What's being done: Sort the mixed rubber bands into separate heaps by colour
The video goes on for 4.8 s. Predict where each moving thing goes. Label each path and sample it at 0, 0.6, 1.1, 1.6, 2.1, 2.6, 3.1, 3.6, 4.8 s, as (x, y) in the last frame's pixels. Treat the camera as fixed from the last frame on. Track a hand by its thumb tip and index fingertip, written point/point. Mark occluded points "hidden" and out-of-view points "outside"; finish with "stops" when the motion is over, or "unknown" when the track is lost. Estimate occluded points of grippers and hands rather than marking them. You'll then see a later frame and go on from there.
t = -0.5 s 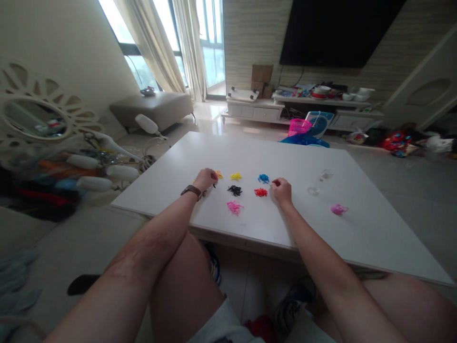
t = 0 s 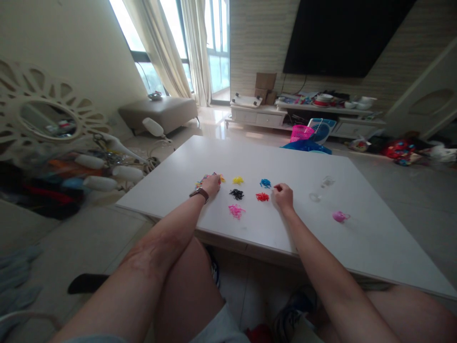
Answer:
red rubber band: hidden hidden hidden hidden hidden (242, 181) (260, 196) (260, 197) hidden
left hand: (217, 187)/(221, 184) (218, 186)/(219, 185) (221, 180)/(218, 179) (229, 179)/(226, 178) (239, 177)/(236, 176) (245, 181)/(243, 179) (261, 198)/(260, 194) (264, 200)/(262, 197) (237, 190)/(239, 188)
right hand: (276, 190)/(274, 189) (276, 190)/(274, 190) (276, 190)/(274, 190) (276, 190)/(274, 190) (276, 190)/(274, 190) (277, 190)/(275, 189) (263, 197)/(260, 191) (261, 199)/(259, 197) (270, 197)/(269, 196)

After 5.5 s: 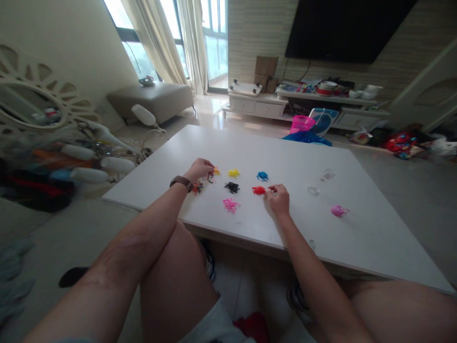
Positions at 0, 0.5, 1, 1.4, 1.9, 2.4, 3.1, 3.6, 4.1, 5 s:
pink rubber band: hidden hidden hidden hidden hidden hidden hidden (252, 193) (256, 193) (240, 186)
left hand: (215, 171)/(215, 171) (209, 182)/(211, 179) (211, 185)/(213, 182) (211, 177)/(208, 176) (205, 175)/(201, 175) (204, 181)/(202, 179) (234, 184)/(233, 183) (253, 195)/(252, 194) (254, 194)/(254, 194) (242, 185)/(241, 187)
right hand: (269, 190)/(268, 191) (275, 190)/(272, 188) (275, 190)/(272, 189) (274, 191)/(271, 189) (274, 191)/(271, 190) (273, 191)/(270, 190) (265, 191)/(264, 192) (255, 196)/(254, 194) (257, 194)/(256, 196) (270, 180)/(268, 180)

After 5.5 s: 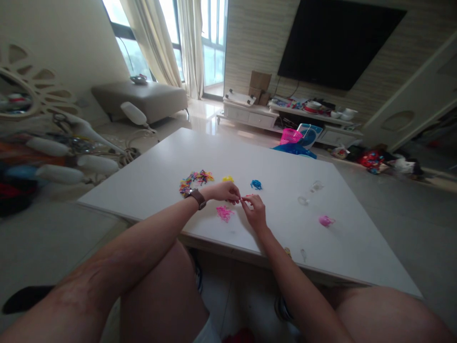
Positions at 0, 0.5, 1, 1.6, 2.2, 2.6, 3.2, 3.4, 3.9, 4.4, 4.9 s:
pink rubber band: (241, 200) (233, 210) hidden hidden hidden hidden hidden hidden hidden hidden hidden
left hand: (240, 202)/(240, 202) (237, 193)/(233, 195) (228, 186)/(226, 188) (226, 188)/(225, 190) (194, 192)/(196, 189) (190, 198)/(193, 196) (203, 189)/(202, 188) (203, 191)/(202, 190) (205, 189)/(201, 189) (203, 189)/(199, 187) (202, 188)/(202, 186)
right hand: (242, 200)/(241, 201) (235, 210)/(233, 212) (238, 207)/(236, 208) (239, 207)/(237, 209) stops

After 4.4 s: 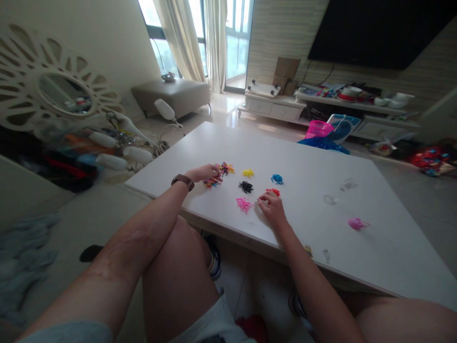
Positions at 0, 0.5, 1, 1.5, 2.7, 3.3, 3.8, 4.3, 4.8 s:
left hand: (224, 179)/(220, 178) (223, 178)/(223, 177) (222, 181)/(223, 177) (213, 179)/(215, 177) (216, 182)/(213, 178) (250, 196)/(250, 191) (254, 195)/(253, 191) (255, 199)/(257, 196) (256, 201)/(259, 198)
right hand: (259, 200)/(258, 203) (259, 200)/(258, 204) (259, 200)/(258, 204) (259, 200)/(258, 204) (259, 200)/(258, 204) (256, 200)/(256, 197) (254, 203)/(252, 205) (258, 198)/(256, 192) (258, 199)/(255, 197)

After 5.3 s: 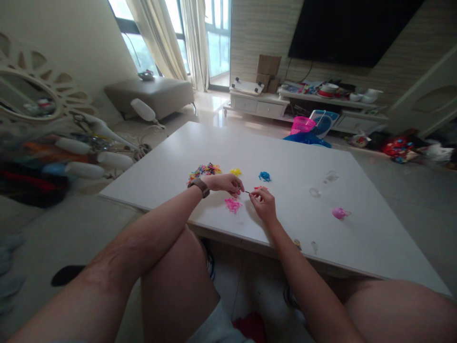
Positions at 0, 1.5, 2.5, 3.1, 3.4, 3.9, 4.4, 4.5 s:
left hand: (241, 196)/(244, 193) (232, 184)/(232, 186) (238, 190)/(240, 185) (246, 200)/(251, 193) (245, 195)/(244, 193) (243, 191)/(242, 192) (247, 191)/(245, 192) (248, 192)/(247, 193)

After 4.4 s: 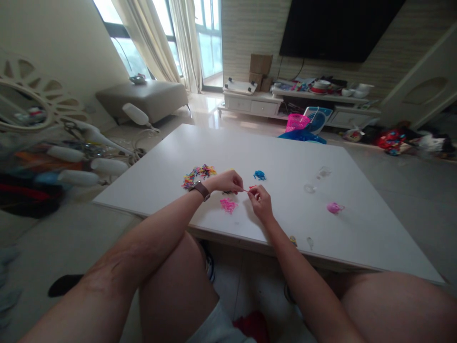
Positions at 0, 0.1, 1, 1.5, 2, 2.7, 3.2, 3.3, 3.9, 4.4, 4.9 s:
left hand: (242, 191)/(240, 192) (244, 192)/(242, 193) (244, 190)/(244, 190) (242, 185)/(240, 186) (217, 168)/(215, 170) (192, 180)/(191, 179) (189, 188)/(189, 187) (190, 186)/(188, 186) (188, 181)/(191, 180) (192, 179)/(188, 180) (192, 181)/(188, 179)
right hand: (250, 192)/(250, 195) (250, 192)/(250, 195) (250, 191)/(250, 194) (265, 188)/(264, 190) (264, 189)/(264, 191) (262, 191)/(260, 188) (263, 191)/(261, 190) stops

